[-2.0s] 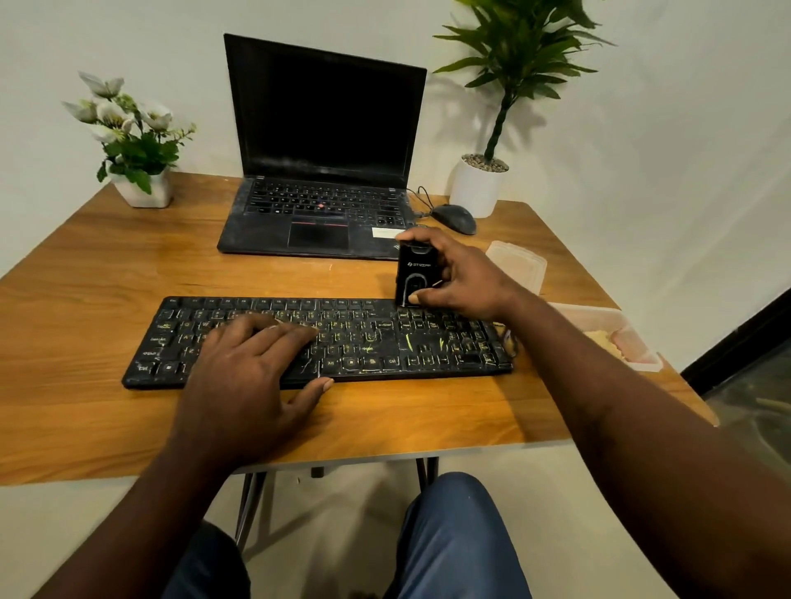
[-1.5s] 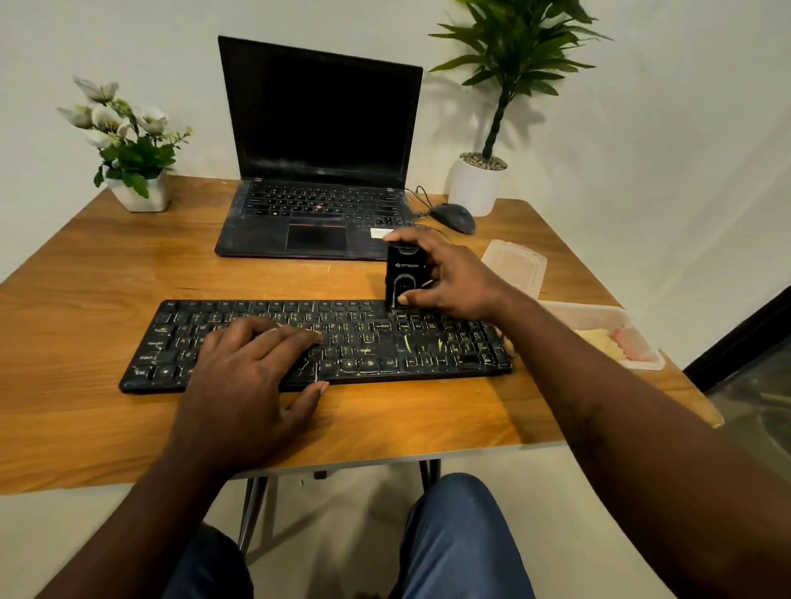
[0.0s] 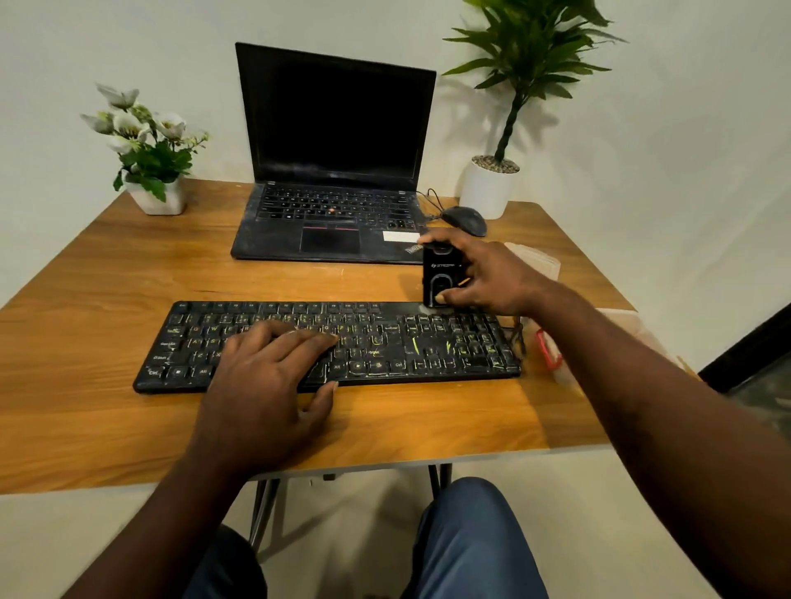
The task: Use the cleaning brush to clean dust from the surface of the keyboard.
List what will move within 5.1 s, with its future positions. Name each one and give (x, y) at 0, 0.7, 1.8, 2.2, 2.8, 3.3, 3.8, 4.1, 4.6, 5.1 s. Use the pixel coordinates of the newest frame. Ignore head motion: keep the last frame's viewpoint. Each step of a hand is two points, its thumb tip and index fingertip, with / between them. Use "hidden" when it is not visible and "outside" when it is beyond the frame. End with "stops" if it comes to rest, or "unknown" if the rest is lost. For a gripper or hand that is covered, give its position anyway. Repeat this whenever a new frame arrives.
black cleaning brush: (444, 273) (458, 272) (496, 270) (499, 266) (493, 271) (491, 267) (484, 274) (487, 273) (497, 265) (514, 298)
right hand: (445, 299)/(426, 236) (456, 298)/(440, 235) (487, 294)/(484, 230) (487, 290)/(490, 227) (483, 296)/(491, 233) (478, 290)/(493, 230) (474, 297)/(482, 236) (475, 297)/(485, 236) (485, 289)/(499, 230) (501, 324)/(508, 257)

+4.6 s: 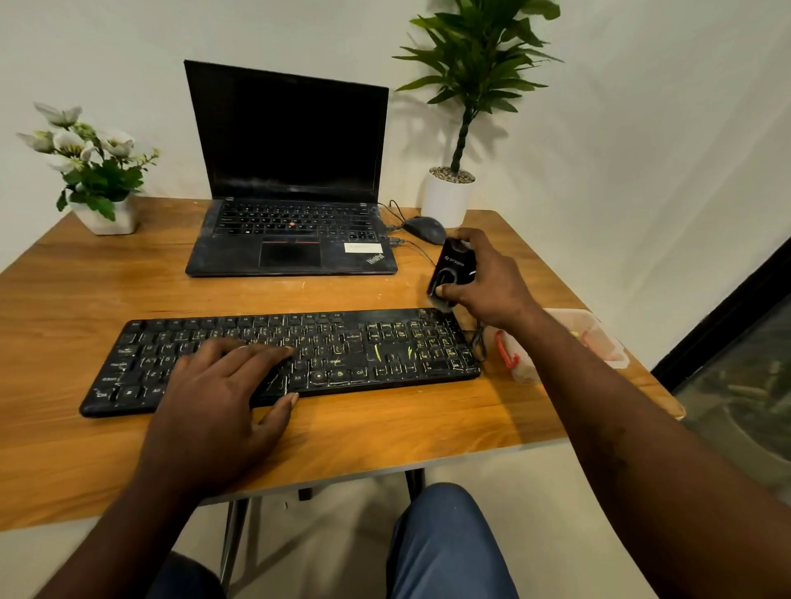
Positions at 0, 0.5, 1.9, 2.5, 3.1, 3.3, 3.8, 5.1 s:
black cleaning brush: (452, 270) (468, 302) (480, 316) (479, 320) (485, 320) (464, 294) (485, 326) (476, 295)
right hand: (442, 295)/(453, 237) (458, 327)/(460, 263) (471, 347)/(471, 280) (469, 347)/(468, 282) (472, 351)/(482, 285) (451, 318)/(469, 260) (471, 353)/(485, 288) (467, 316)/(475, 265)

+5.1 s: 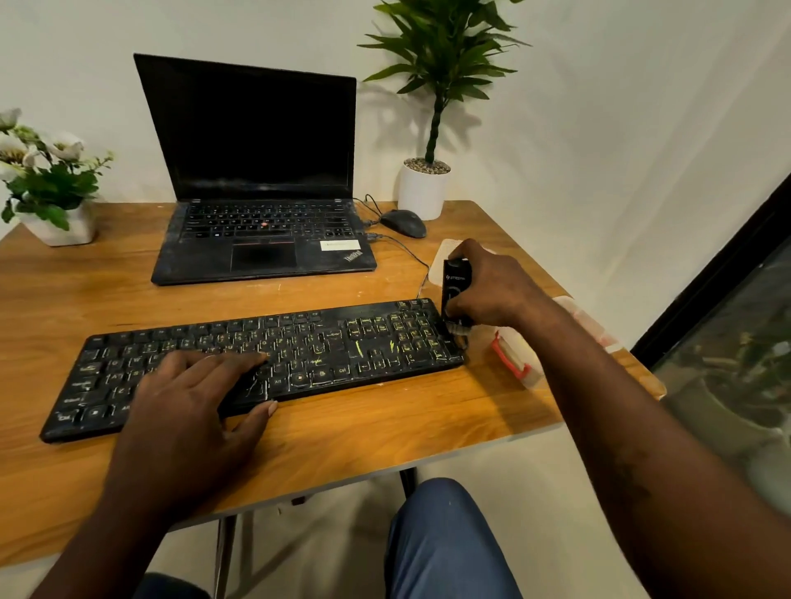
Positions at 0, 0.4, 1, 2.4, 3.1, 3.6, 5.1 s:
black cleaning brush: (456, 288) (454, 269) (459, 284) (465, 338) (356, 334) (444, 317) (452, 299)
left hand: (271, 408)/(255, 358) (270, 408)/(256, 358) (268, 406)/(257, 356) (197, 358)/(130, 325) (187, 360)/(122, 326) (187, 360)/(128, 330) (207, 377)/(169, 338)
right hand: (448, 311)/(453, 258) (439, 282)/(466, 244) (447, 309)/(467, 260) (440, 347)/(489, 301) (338, 355)/(372, 288) (419, 328)/(469, 277) (428, 314)/(464, 285)

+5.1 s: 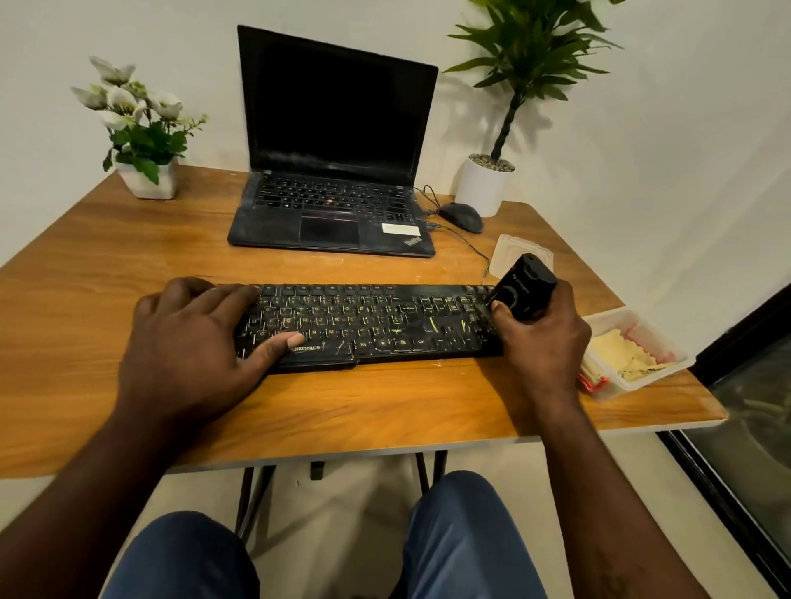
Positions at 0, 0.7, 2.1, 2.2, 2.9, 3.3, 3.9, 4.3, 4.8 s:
black cleaning brush: (520, 290) (507, 268) (509, 268) (517, 263) (481, 267) (485, 267) (487, 270) (498, 269) (495, 277)
left hand: (289, 329)/(251, 291) (278, 320)/(250, 286) (278, 322)/(249, 286) (278, 321)/(247, 286) (276, 320)/(247, 285) (277, 320)/(248, 287) (303, 368)/(275, 298) stops
right hand: (494, 302)/(534, 278) (488, 282)/(519, 256) (491, 285)/(521, 255) (498, 279)/(527, 253) (467, 278)/(491, 250) (472, 282)/(495, 251) (471, 291)/(491, 256) (479, 290)/(502, 256) (480, 297)/(499, 265)

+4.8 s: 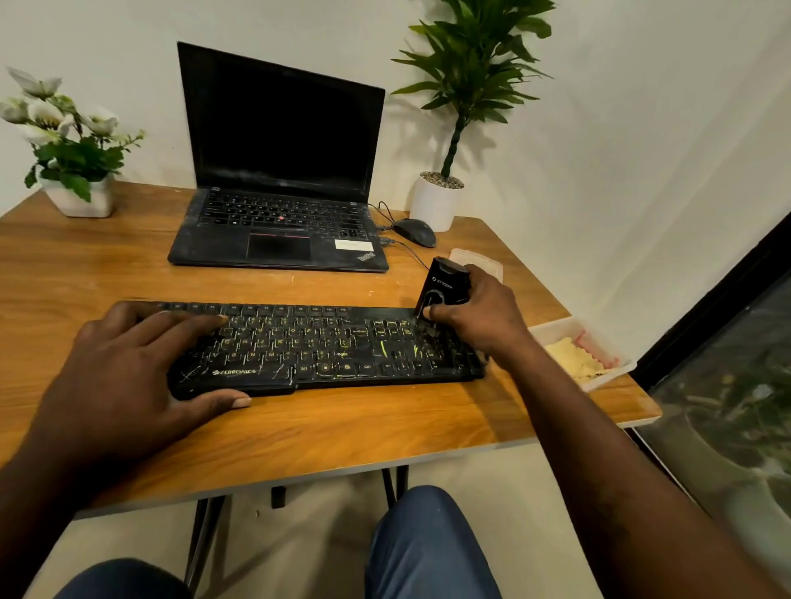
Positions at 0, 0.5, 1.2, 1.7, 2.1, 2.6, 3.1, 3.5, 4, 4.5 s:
black cleaning brush: (442, 290) (451, 294) (458, 294) (441, 320) (450, 323) (467, 310) (444, 325) (444, 295) (440, 322) (437, 318)
left hand: (243, 393)/(215, 319) (246, 395)/(219, 321) (366, 393)/(355, 343) (376, 384)/(353, 372) (378, 385)/(352, 372) (372, 390)/(349, 378) stops
right hand: (428, 310)/(446, 278) (438, 313)/(455, 283) (442, 315)/(460, 284) (430, 343)/(439, 298) (437, 344)/(455, 303) (447, 326)/(475, 292) (427, 343)/(449, 306) (426, 310)/(450, 279) (425, 344)/(444, 300) (424, 343)/(439, 298)

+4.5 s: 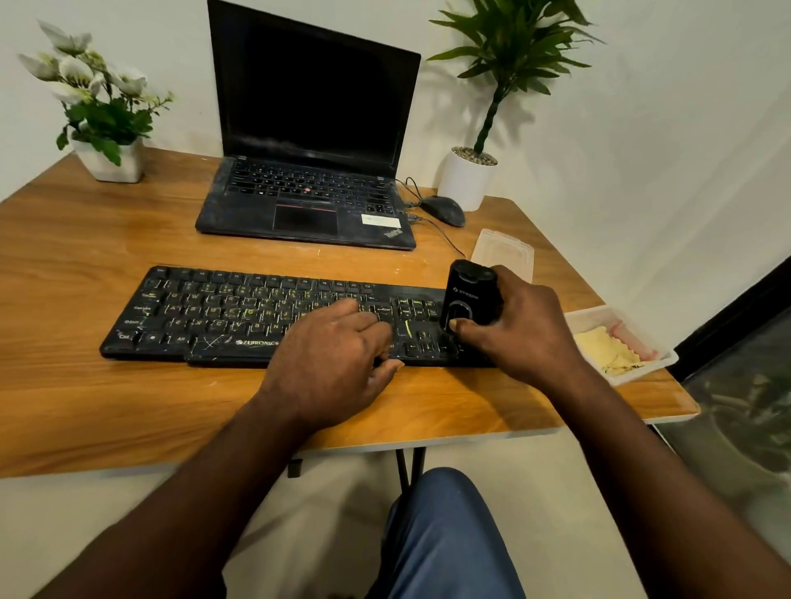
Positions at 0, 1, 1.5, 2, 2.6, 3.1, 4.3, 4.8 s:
black cleaning brush: (470, 299) (465, 310) (448, 283) (453, 272) (472, 320) (516, 312) (503, 335) (521, 312)
right hand: (454, 323)/(471, 278) (457, 335)/(457, 290) (440, 307)/(447, 261) (441, 294)/(453, 248) (461, 344)/(470, 293) (501, 332)/(524, 288) (487, 356)/(509, 313) (503, 329)/(529, 297)

